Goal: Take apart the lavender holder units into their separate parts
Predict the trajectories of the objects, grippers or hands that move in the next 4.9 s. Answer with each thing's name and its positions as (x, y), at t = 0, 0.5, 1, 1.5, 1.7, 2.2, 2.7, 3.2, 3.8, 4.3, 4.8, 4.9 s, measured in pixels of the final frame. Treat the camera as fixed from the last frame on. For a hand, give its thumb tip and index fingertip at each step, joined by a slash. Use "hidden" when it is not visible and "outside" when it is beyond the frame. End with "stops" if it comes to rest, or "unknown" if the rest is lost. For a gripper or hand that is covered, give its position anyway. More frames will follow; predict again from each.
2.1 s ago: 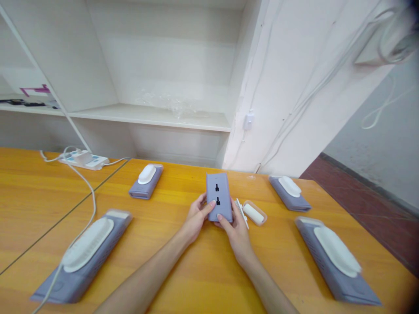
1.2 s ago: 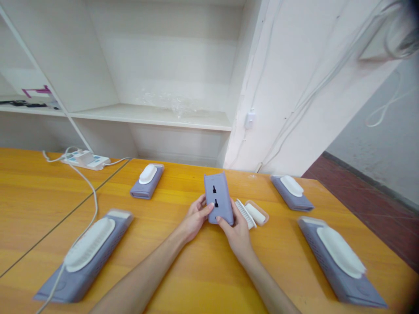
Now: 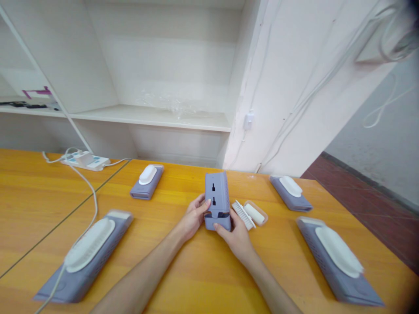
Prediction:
lavender holder body with two keyhole slots: (217, 193) (197, 181) (178, 179) (201, 192) stops
lavender oval end cap: (218, 223) (223, 221) (232, 217) (233, 214) (232, 214) (227, 214) (222, 218) (219, 218) (220, 225) (221, 216) stops
lavender slotted plate: hidden hidden (251, 180) (246, 175) (245, 174) (210, 234) (217, 232) (211, 225) (202, 219) (222, 189) (240, 203) (242, 210)
thin metal coil spring: hidden (215, 204) (243, 192) (239, 189) (237, 188) (214, 220) (218, 220) hidden hidden (214, 204) (226, 208) (226, 208)
left hand: (211, 200)/(214, 193) (194, 188)/(194, 187) (181, 184)/(181, 183) (198, 193)/(193, 187) (198, 195)/(195, 189) (221, 222)/(220, 203) (219, 222)/(223, 217) (215, 221)/(222, 218) (211, 217)/(218, 215) (213, 215)/(214, 209) (213, 217)/(214, 209) (210, 217)/(212, 210)
right hand: (217, 224)/(217, 208) (224, 222)/(227, 204) (230, 218)/(236, 206) (230, 216)/(238, 205) (230, 216)/(237, 205) (224, 220)/(228, 208) (219, 225)/(220, 210) (218, 225)/(216, 211) (217, 225)/(214, 210) (220, 220)/(224, 204) unknown

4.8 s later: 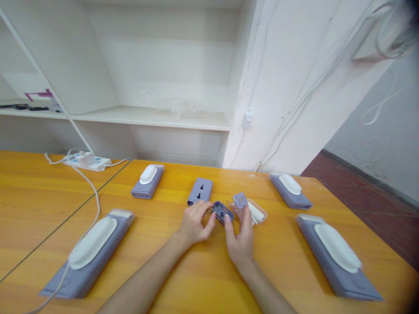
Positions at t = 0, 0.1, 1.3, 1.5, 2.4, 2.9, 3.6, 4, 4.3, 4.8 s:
lavender slotted plate: (240, 201) (241, 208) (240, 203) (241, 203) (208, 231) stops
left hand: (213, 215)/(214, 208) (210, 215)/(212, 208) (211, 211)/(211, 205) (211, 210)/(210, 205) (212, 211)/(209, 210) (213, 213)/(211, 214) stops

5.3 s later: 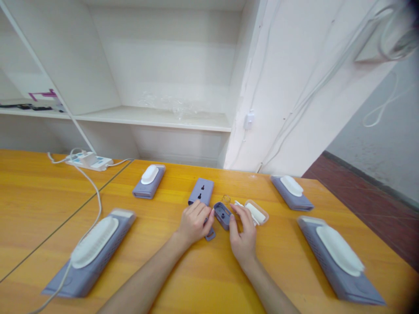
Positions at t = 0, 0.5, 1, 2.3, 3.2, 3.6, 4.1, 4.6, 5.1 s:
lavender holder body with two keyhole slots: (201, 192) (201, 192) (206, 190) (216, 181) stops
thin metal coil spring: (223, 201) (223, 201) (223, 201) (223, 201) (225, 196) (202, 182) stops
left hand: (212, 212)/(209, 217) (209, 209)/(208, 212) (206, 201)/(207, 196) (206, 187)/(205, 191) (208, 204)/(213, 199) (200, 191)/(199, 186) (203, 190)/(204, 189) (205, 194)/(205, 191) (206, 195)/(206, 192)
right hand: (233, 217)/(231, 207) (233, 217)/(230, 206) (233, 217)/(231, 206) (232, 217)/(228, 208) (226, 220)/(221, 212) (227, 220)/(221, 212) (235, 213)/(231, 207) (243, 210)/(239, 203) (241, 210)/(239, 203)

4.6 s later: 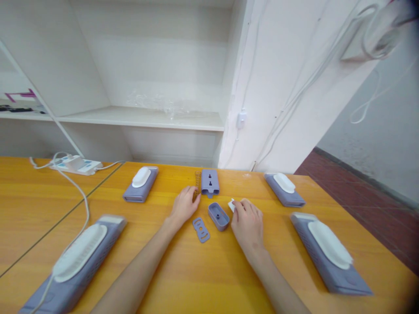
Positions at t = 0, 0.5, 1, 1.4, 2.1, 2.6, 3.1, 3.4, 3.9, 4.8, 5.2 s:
white oval brush head: (232, 206) (231, 203) (225, 196) (223, 195) (223, 192) (222, 184) (222, 185) (222, 185) (222, 185) (224, 181) (225, 174)
left hand: (199, 195)/(199, 192) (200, 196)/(200, 193) (200, 196)/(200, 193) (199, 197)/(200, 193) (200, 196)/(200, 193) (199, 197)/(200, 192) (201, 196)/(201, 193) (203, 197)/(203, 194) (208, 204)/(207, 198) (225, 234)/(214, 218) (224, 229)/(214, 219)
right hand: (237, 209)/(233, 203) (235, 210)/(234, 202) (233, 194)/(229, 186) (230, 189)/(229, 189) (231, 200)/(226, 194) (226, 192)/(223, 187) (236, 197)/(234, 188) (246, 201)/(245, 190) (226, 196)/(223, 188) (223, 189)/(222, 181) (230, 181)/(226, 172)

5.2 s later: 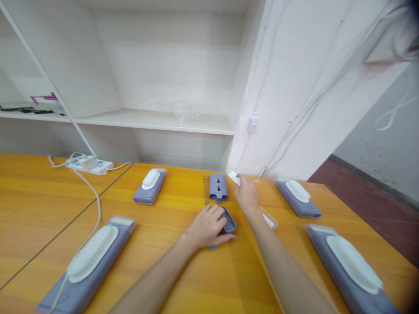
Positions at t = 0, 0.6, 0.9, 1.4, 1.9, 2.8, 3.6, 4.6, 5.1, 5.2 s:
lavender oval end cap: (228, 222) (222, 212) (222, 215) (223, 218) (224, 217) (239, 209) (242, 203) (234, 189) stops
lavender slotted plate: (213, 247) (213, 247) (213, 247) (213, 247) (213, 247) (200, 228) (226, 221) (223, 214) (222, 211) (221, 210)
white oval brush head: (234, 179) (216, 181) (218, 177) stops
white roller in clear cover: (268, 220) (268, 220) (268, 220) (261, 219) (227, 189) (219, 185) stops
left hand: (234, 238)/(223, 226) (229, 229)/(223, 227) (230, 232)/(221, 227) (228, 229)/(224, 225) (225, 225)/(226, 223) (226, 226)/(219, 230) (235, 239)/(234, 226) (236, 232)/(232, 219) (234, 231)/(227, 214) (234, 230)/(226, 212)
right hand: (240, 186)/(236, 177) (220, 187)/(217, 179) (226, 183)/(219, 176) (252, 214)/(251, 199) (233, 194)/(227, 184) (241, 215)/(240, 216) (248, 210)/(245, 206) (235, 197)/(234, 194) stops

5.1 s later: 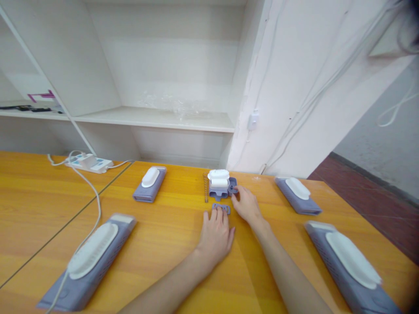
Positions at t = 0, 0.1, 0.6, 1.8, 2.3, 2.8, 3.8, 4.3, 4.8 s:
lavender holder unit with white brush: (352, 266) (352, 266) (352, 266) (352, 266) (352, 266) (352, 266) (312, 258) (286, 253) (262, 243)
left hand: (234, 228)/(227, 211) (233, 227)/(226, 209) (233, 227)/(229, 213) (235, 230)/(228, 234) (235, 230)/(228, 234) (235, 230)/(228, 233) (235, 231)/(228, 234) (238, 233)/(229, 233) (274, 288)/(259, 245)
right hand: (235, 195)/(234, 190) (237, 196)/(234, 190) (242, 200)/(240, 187) (243, 199)/(240, 188) (269, 206)/(269, 197) (312, 228)/(324, 214) (284, 226)/(293, 217) (274, 213)/(282, 221) (271, 211)/(269, 216)

